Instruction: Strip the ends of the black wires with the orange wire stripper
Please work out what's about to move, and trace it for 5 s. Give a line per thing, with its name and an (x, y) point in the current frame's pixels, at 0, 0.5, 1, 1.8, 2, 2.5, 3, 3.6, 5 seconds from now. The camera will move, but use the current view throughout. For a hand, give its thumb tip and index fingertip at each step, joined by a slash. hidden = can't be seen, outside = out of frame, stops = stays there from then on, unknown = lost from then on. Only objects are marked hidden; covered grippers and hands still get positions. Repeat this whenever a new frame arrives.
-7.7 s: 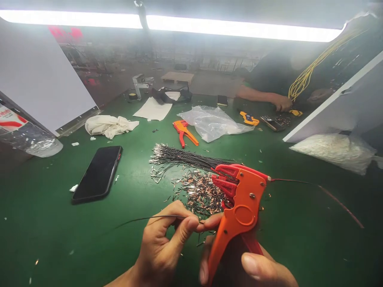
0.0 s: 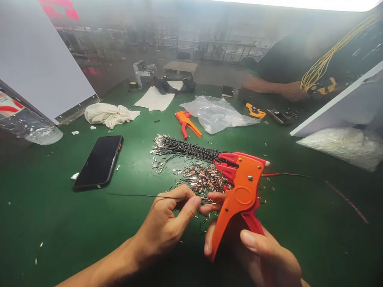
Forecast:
orange wire stripper: (243, 193) (244, 191) (260, 179) (235, 202) (228, 197) (233, 199) (223, 210) (215, 210) (219, 208)
single black wire: (156, 197) (155, 191) (156, 187) (155, 192) (153, 197) (147, 193) (134, 202) (135, 214) (141, 226)
left hand: (197, 196)/(199, 214) (197, 194)/(192, 215) (192, 186)/(185, 205) (194, 190)/(195, 206) (196, 192)/(195, 210) (175, 183)/(182, 205) (174, 186)/(176, 226) (181, 195)/(182, 238) (188, 203)/(180, 241)
right hand: (243, 232)/(218, 197) (249, 226)/(217, 200) (268, 202)/(238, 178) (238, 252)/(198, 198) (231, 240)/(194, 201) (233, 245)/(206, 202) (224, 263)/(196, 221) (214, 258)/(192, 226) (219, 242)/(204, 241)

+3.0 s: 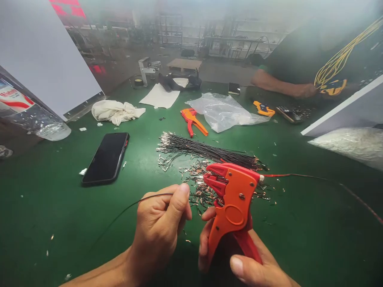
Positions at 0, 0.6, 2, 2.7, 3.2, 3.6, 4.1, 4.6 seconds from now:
orange wire stripper: (234, 210) (225, 210) (229, 208) (233, 209) stops
single black wire: (142, 199) (144, 211) (150, 223) (161, 223) (163, 213) (147, 195) (152, 210) (161, 217)
left hand: (183, 183)/(185, 225) (190, 193)/(192, 237) (198, 202)/(190, 240) (197, 207)/(192, 243) (192, 197)/(185, 237) (191, 186)/(186, 228) (197, 199)/(195, 241) (200, 205)/(195, 245)
right hand: (237, 265)/(205, 220) (226, 260)/(200, 225) (230, 243)/(213, 241) (246, 262)/(209, 238) (249, 263)/(210, 238) unknown

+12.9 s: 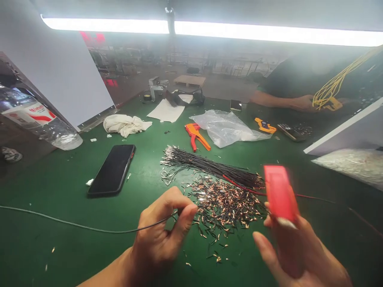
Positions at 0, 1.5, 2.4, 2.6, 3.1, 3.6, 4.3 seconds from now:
orange wire stripper: (284, 215) (226, 222) (226, 222) (226, 222) (226, 222) (227, 226) (230, 223)
single black wire: (99, 230) (189, 279) (217, 263) (219, 260) (199, 237) (189, 224) (184, 240)
left hand: (189, 208)/(194, 217) (215, 252)/(233, 258) (213, 261)/outside (215, 260)/outside (200, 230)/(210, 237) (192, 217)/(199, 223) (193, 221)/(198, 236)
right hand: (258, 230)/(262, 210) (240, 252)/(235, 255) (234, 258)/(230, 264) (235, 256)/(232, 263) (232, 235)/(241, 214) (246, 247)/(242, 225) (238, 269)/(212, 249)

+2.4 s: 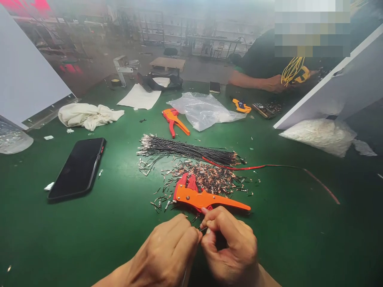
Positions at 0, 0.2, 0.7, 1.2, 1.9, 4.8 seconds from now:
orange wire stripper: (203, 200) (203, 200) (203, 200) (207, 204) (204, 201) (240, 189)
single black wire: (194, 239) (197, 236) (175, 220) (162, 211) (154, 227) (155, 227)
left hand: (190, 238)/(195, 264) (192, 237)/(195, 261) (175, 213)/(184, 218) (167, 203)/(172, 207) (164, 207)/(169, 221) (172, 202)/(180, 210)
right hand: (211, 230)/(206, 237) (212, 229)/(208, 236) (208, 211)/(216, 191) (223, 218)/(220, 200) (210, 241)/(188, 228) (247, 232)/(214, 203)

